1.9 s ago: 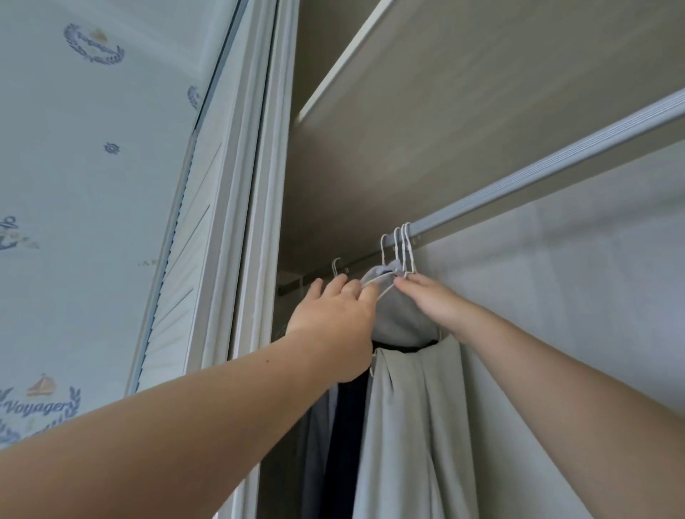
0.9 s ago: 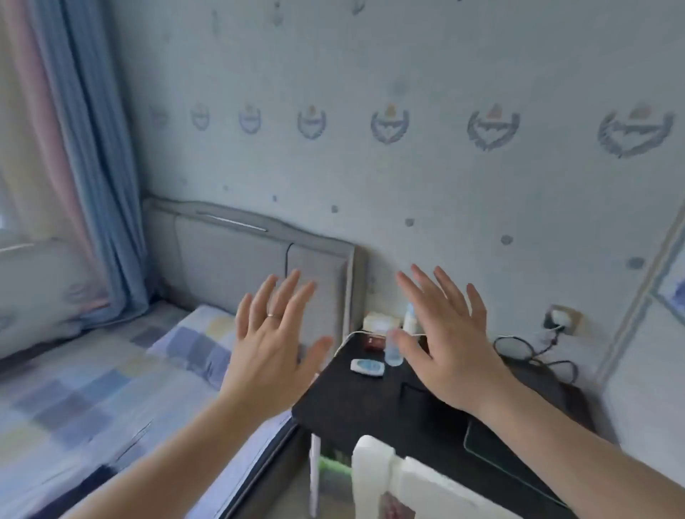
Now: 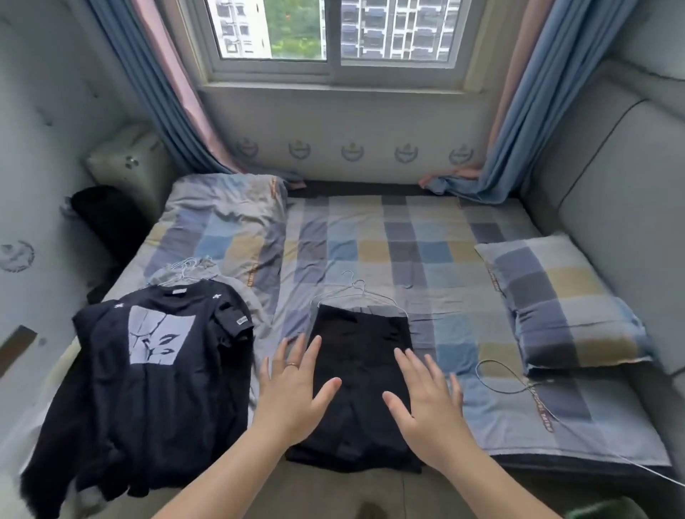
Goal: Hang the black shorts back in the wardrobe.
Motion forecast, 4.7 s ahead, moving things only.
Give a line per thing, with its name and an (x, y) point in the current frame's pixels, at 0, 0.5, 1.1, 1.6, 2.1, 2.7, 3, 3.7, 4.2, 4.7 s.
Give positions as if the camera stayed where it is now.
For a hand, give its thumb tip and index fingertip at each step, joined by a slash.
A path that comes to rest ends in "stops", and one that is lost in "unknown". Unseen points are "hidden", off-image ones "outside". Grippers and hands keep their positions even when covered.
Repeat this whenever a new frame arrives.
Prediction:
black shorts on a hanger: (358, 387) (358, 387) (358, 387) (361, 388) (361, 373) (365, 366) (377, 369) outside outside hidden
left hand: (336, 374)/(316, 331) (335, 316)/(322, 295) (336, 317)/(326, 312) (335, 296)/(321, 298) (329, 278)/(322, 288) (318, 270)/(321, 274) (346, 262)/(349, 271) (563, 487)/(555, 497) unknown
right hand: (388, 387)/(399, 345) (380, 323)/(391, 298) (388, 332)/(393, 321) (396, 308)/(401, 309) (416, 293)/(412, 298) (452, 316)/(448, 324) (489, 368)/(475, 376) outside unknown

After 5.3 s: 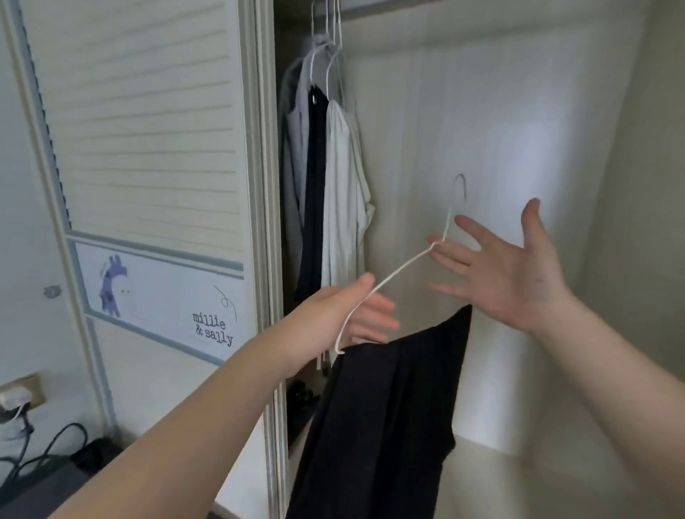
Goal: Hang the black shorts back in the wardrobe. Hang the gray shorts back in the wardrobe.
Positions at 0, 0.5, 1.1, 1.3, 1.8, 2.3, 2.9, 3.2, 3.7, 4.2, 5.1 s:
black shorts on a hanger: (385, 428) (399, 257) (413, 138) (415, 136) (395, 145) (383, 150) (343, 155) (346, 160) (381, 156) hidden hidden
left hand: (370, 274)/(395, 309) (387, 144)/(397, 160) (393, 18)/(397, 26) (397, 23)/(396, 28) (366, 54)/(374, 47) (350, 71)/(365, 46) (316, 89)/(328, 52) (333, 84)/(331, 58) (292, 13)/outside unknown
right hand: (531, 200)/(455, 213) (491, 60)/(433, 87) outside outside (429, 11)/(422, 17) (390, 24)/(401, 23) (332, 42)/(328, 41) (335, 46)/(327, 45) (309, 6)/outside unknown

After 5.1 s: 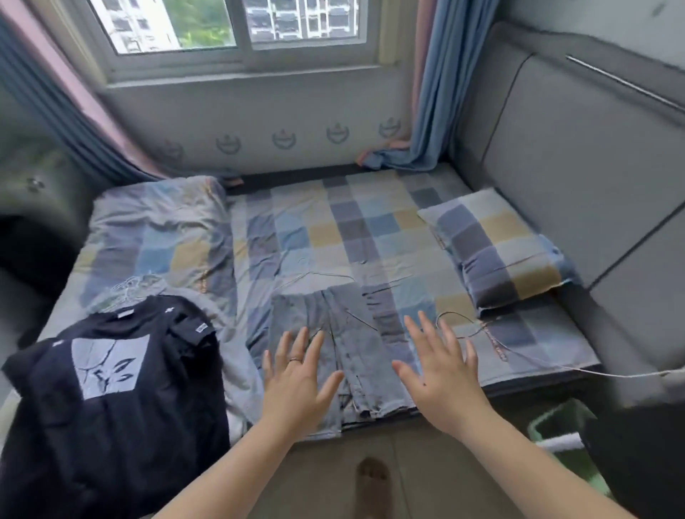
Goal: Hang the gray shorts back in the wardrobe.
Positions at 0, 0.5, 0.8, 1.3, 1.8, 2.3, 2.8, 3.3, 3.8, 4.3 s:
gray shorts on a hanger: (340, 355) (340, 355) (340, 355) (340, 355) (327, 351) (325, 332) (341, 295) (367, 207) (361, 259) (395, 378)
left hand: (341, 368)/(320, 327) (302, 313)/(282, 297) (295, 283)/(281, 275) (298, 303)/(286, 301) (286, 293)/(271, 293) (272, 271)/(269, 279) (272, 236)/(265, 243) (283, 165)/(285, 167) (325, 159)/(328, 162) (439, 244)/(443, 250)
right hand: (397, 359)/(408, 312) (360, 296)/(365, 270) (353, 278)/(359, 260) (348, 294)/(353, 284) (349, 285)/(352, 282) (359, 262)/(356, 261) (395, 230)/(394, 233) (439, 162)/(434, 169) (405, 151)/(399, 140) (548, 330)/(517, 305)

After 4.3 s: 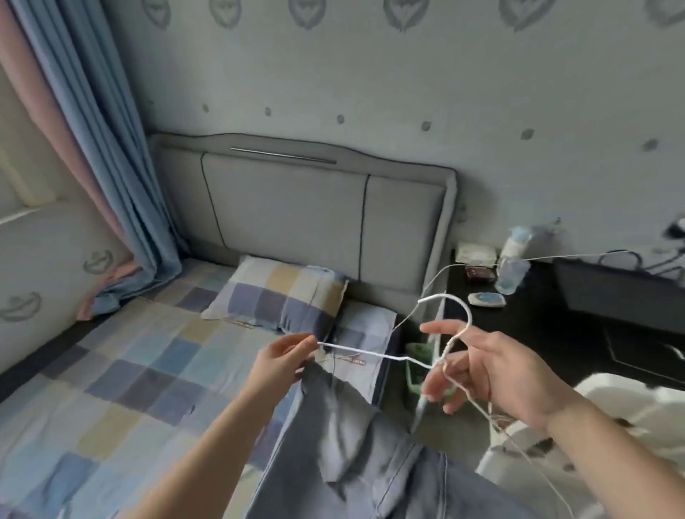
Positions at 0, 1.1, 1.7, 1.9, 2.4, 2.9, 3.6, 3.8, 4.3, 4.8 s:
gray shorts on a hanger: (375, 471) outside outside outside hidden hidden hidden hidden hidden hidden
left hand: (313, 337)/(317, 338) outside outside unknown

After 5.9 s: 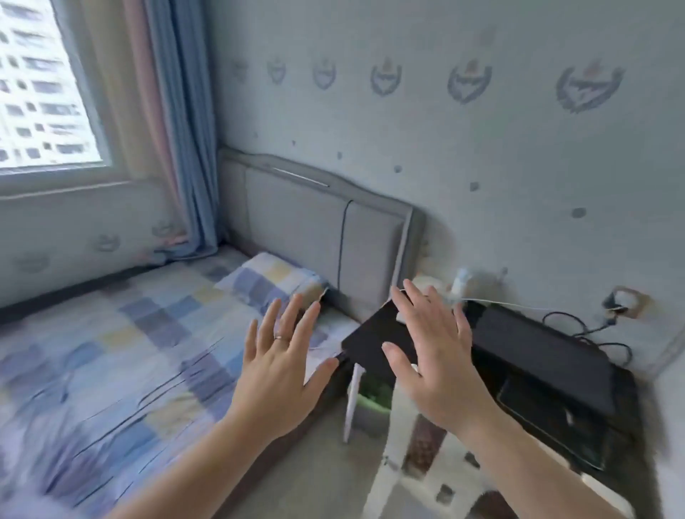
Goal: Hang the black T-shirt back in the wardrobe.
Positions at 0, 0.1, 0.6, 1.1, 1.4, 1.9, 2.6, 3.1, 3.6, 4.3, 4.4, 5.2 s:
left hand: (332, 354)/(315, 303) (244, 389)/(227, 338) outside outside outside outside outside outside outside outside outside (465, 355)/(463, 357)
right hand: (389, 342)/(390, 289) (296, 379)/(296, 323) outside outside outside outside outside outside outside (8, 395)/outside (69, 392)/(62, 401) outside

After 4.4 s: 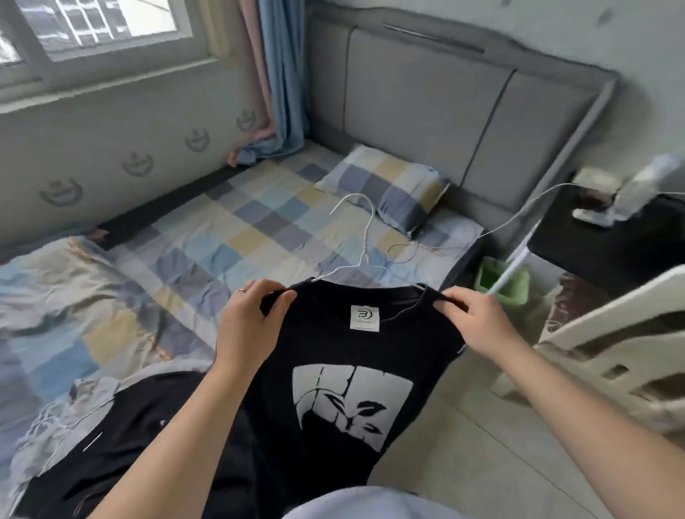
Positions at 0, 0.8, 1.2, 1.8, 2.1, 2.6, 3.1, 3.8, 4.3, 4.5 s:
black printed T-shirt on a hanger: (348, 407) outside outside hidden hidden hidden hidden hidden hidden hidden
left hand: (290, 293)/(286, 296) outside outside unknown
right hand: (434, 303)/(432, 311) outside unknown

